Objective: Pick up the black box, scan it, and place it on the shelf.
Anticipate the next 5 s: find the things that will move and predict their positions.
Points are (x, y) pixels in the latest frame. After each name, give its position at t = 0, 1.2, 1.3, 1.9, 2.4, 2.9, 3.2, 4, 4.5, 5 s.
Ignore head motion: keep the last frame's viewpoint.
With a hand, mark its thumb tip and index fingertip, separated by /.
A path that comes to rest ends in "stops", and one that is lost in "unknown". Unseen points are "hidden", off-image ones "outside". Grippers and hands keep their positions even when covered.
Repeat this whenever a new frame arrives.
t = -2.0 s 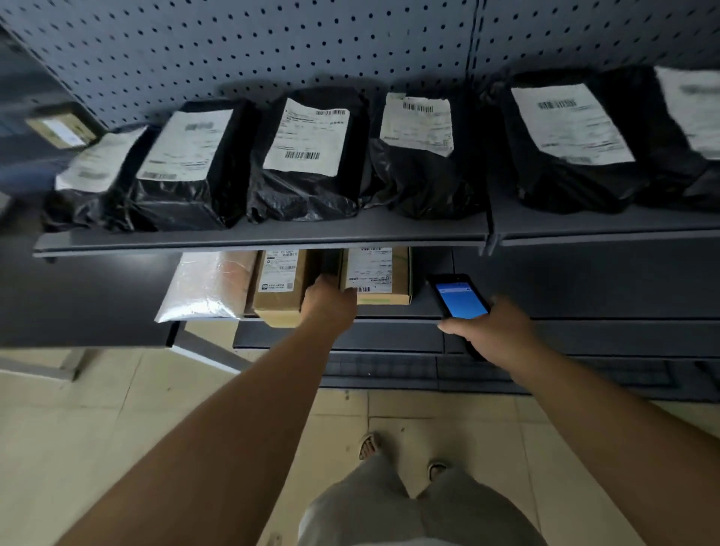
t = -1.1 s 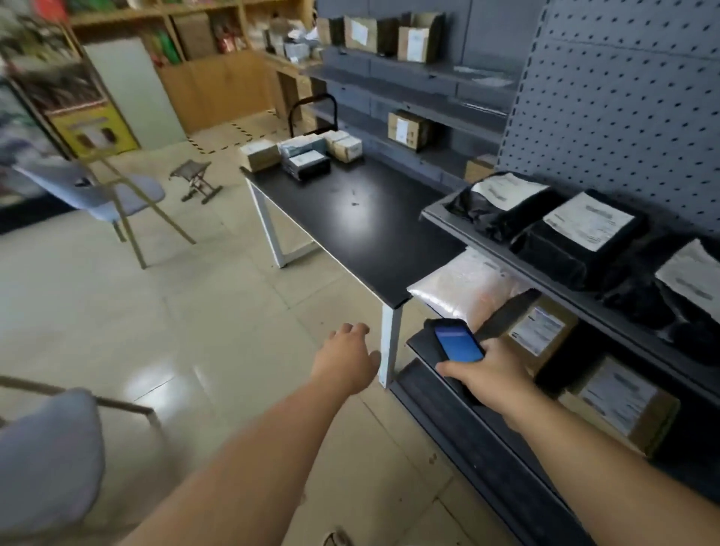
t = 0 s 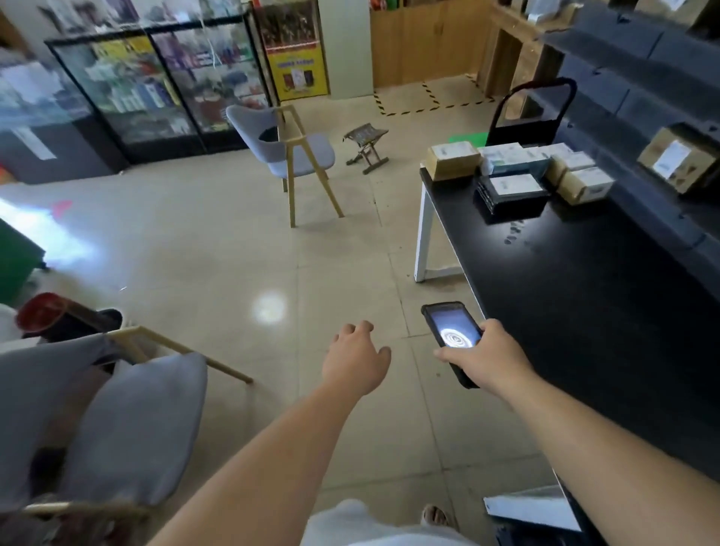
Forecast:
handheld barcode scanner: (454, 333) (463, 157) (476, 156) (535, 170) (534, 185) (527, 188) (524, 191) (528, 185) (533, 161) (539, 141)
black box with white label: (513, 194) (513, 194) (513, 194) (513, 194) (513, 194) (514, 192) (514, 194) (529, 174) (554, 155) (572, 145)
left hand: (385, 344)/(369, 325) (413, 166)/(405, 162) (428, 161)/(419, 157) (492, 164)/(487, 161) (498, 177)/(488, 172) (499, 191)/(485, 182) (497, 195)/(481, 187) (506, 178)/(500, 173) (520, 164)/(520, 156) (529, 155)/(534, 145)
right hand: (437, 352)/(473, 338) (449, 164)/(475, 164) (462, 159)/(488, 161) (519, 167)/(542, 180) (518, 175)/(540, 198) (513, 175)/(538, 201) (511, 180)/(534, 204) (509, 177)/(540, 200) (512, 155)/(544, 174) (518, 138)/(543, 154)

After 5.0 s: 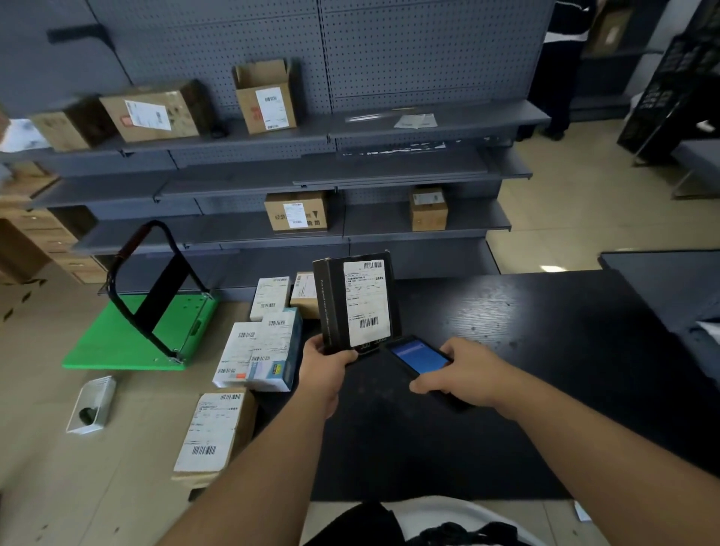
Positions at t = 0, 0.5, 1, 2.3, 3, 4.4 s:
handheld barcode scanner: (422, 359) (415, 360) (481, 391) outside hidden hidden
black box with white label: (359, 302) (358, 302) (405, 336) outside outside outside
left hand: (357, 354)/(327, 336) (351, 352)/(324, 335) (390, 377)/(373, 360) outside outside outside
right hand: (410, 386)/(436, 361) (400, 383)/(431, 364) (454, 403)/(496, 400) outside unknown

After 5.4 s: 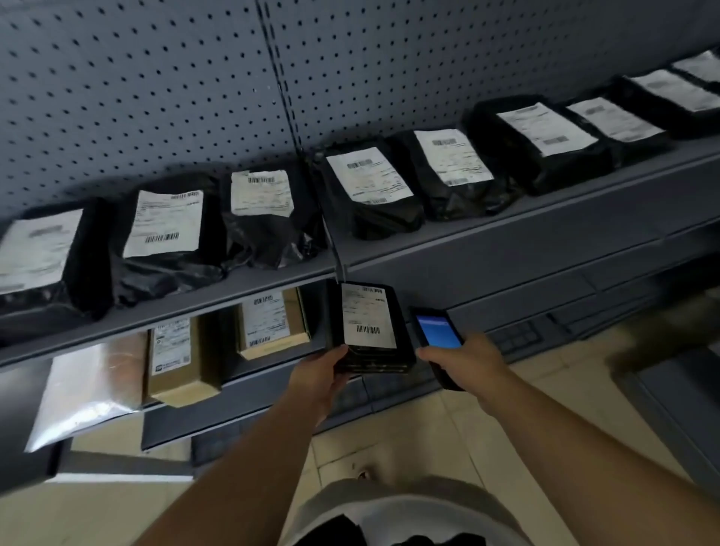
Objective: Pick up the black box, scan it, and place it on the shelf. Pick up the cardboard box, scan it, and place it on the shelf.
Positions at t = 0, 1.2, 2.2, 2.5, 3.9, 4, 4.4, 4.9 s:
handheld barcode scanner: (440, 337) (424, 285) (391, 325) (279, 396) outside outside outside outside
black box with white label: (369, 324) (356, 291) (346, 294) (346, 294) hidden hidden hidden hidden
left hand: (348, 351)/(347, 356) (334, 310)/(334, 315) (302, 399)/(297, 404) (202, 540)/(183, 545) outside outside outside outside
right hand: (413, 347)/(457, 333) (410, 297)/(437, 280) (382, 349)/(398, 312) (272, 434)/(292, 374) outside outside outside outside

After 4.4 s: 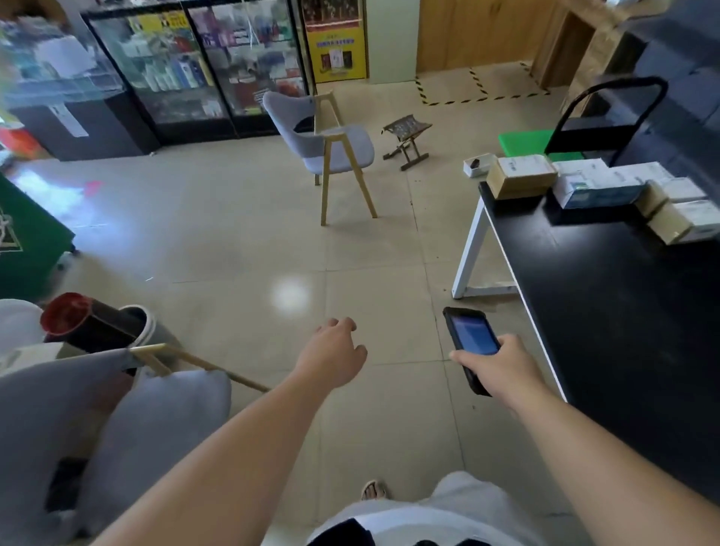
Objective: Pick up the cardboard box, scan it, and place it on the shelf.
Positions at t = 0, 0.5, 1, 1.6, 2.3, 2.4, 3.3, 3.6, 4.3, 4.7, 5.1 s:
handheld barcode scanner: (474, 340) (479, 225) (494, 178) (522, 174) (548, 183) (548, 186) (541, 185) (544, 183) (569, 175) (592, 171) (605, 139)
flat cardboard box with white label: (522, 176) (522, 176) (522, 176) (522, 176) (522, 176) (522, 176) (521, 177) (523, 174) (549, 164) (605, 144) (642, 121)
left hand: (360, 343)/(351, 323) (393, 239)/(383, 230) (422, 187)/(415, 184) (462, 155)/(459, 153) (504, 163)/(499, 154) (508, 163)/(501, 151) (502, 176)/(498, 178) (507, 174)/(500, 174) (532, 169)/(523, 165) (578, 157)/(571, 140) (610, 135)/(607, 113)
right hand: (450, 355)/(486, 350) (462, 234)/(487, 234) (478, 181)/(504, 186) (504, 170)/(534, 185) (532, 177)/(552, 194) (533, 178)/(549, 199) (529, 173)/(550, 199) (533, 171)/(555, 198) (550, 166)/(569, 191) (569, 161)/(598, 188) (582, 134)/(604, 154)

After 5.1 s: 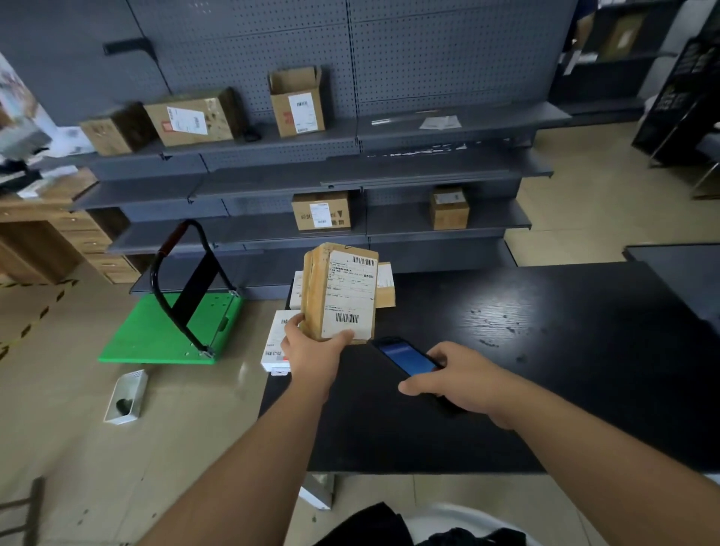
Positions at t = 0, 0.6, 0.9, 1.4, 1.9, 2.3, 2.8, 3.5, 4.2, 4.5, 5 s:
handheld barcode scanner: (409, 360) (383, 358) (393, 357) (485, 378) (694, 492) outside outside hidden hidden hidden hidden
flat cardboard box with white label: (342, 294) (329, 294) (333, 297) (395, 324) (545, 375) outside outside outside outside outside outside
left hand: (350, 330)/(303, 313) (335, 330)/(291, 312) (338, 331)/(297, 314) (390, 356)/(357, 329) (532, 412)/(493, 367) outside/(698, 468) outside outside outside outside outside
right hand: (396, 385)/(422, 367) (369, 373)/(397, 365) (374, 366)/(403, 364) (456, 374)/(487, 395) (661, 468)/(685, 504) outside outside unknown

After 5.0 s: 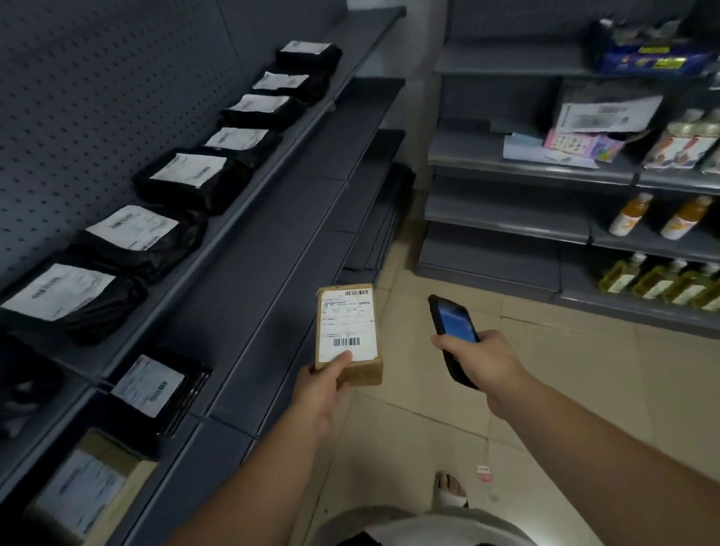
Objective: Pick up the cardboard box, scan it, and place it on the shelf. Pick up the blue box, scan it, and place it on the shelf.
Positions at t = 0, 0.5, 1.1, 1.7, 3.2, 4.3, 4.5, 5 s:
handheld barcode scanner: (456, 331) (368, 275) (293, 253) (279, 255) (268, 258) (218, 405) (203, 511) outside
flat cardboard box with white label: (348, 331) (284, 305) (238, 304) (225, 311) (207, 320) (207, 320) (207, 320) hidden
left hand: (352, 357)/(338, 358) (291, 323)/(284, 330) (254, 311)/(252, 326) (240, 314)/(238, 334) (219, 323)/(212, 351) (262, 502)/outside outside outside
right hand: (430, 337)/(456, 342) (350, 285)/(373, 287) (282, 266)/(304, 264) (271, 263)/(289, 260) (256, 263)/(274, 258) (233, 419)/(226, 400) (222, 537)/(201, 500) outside

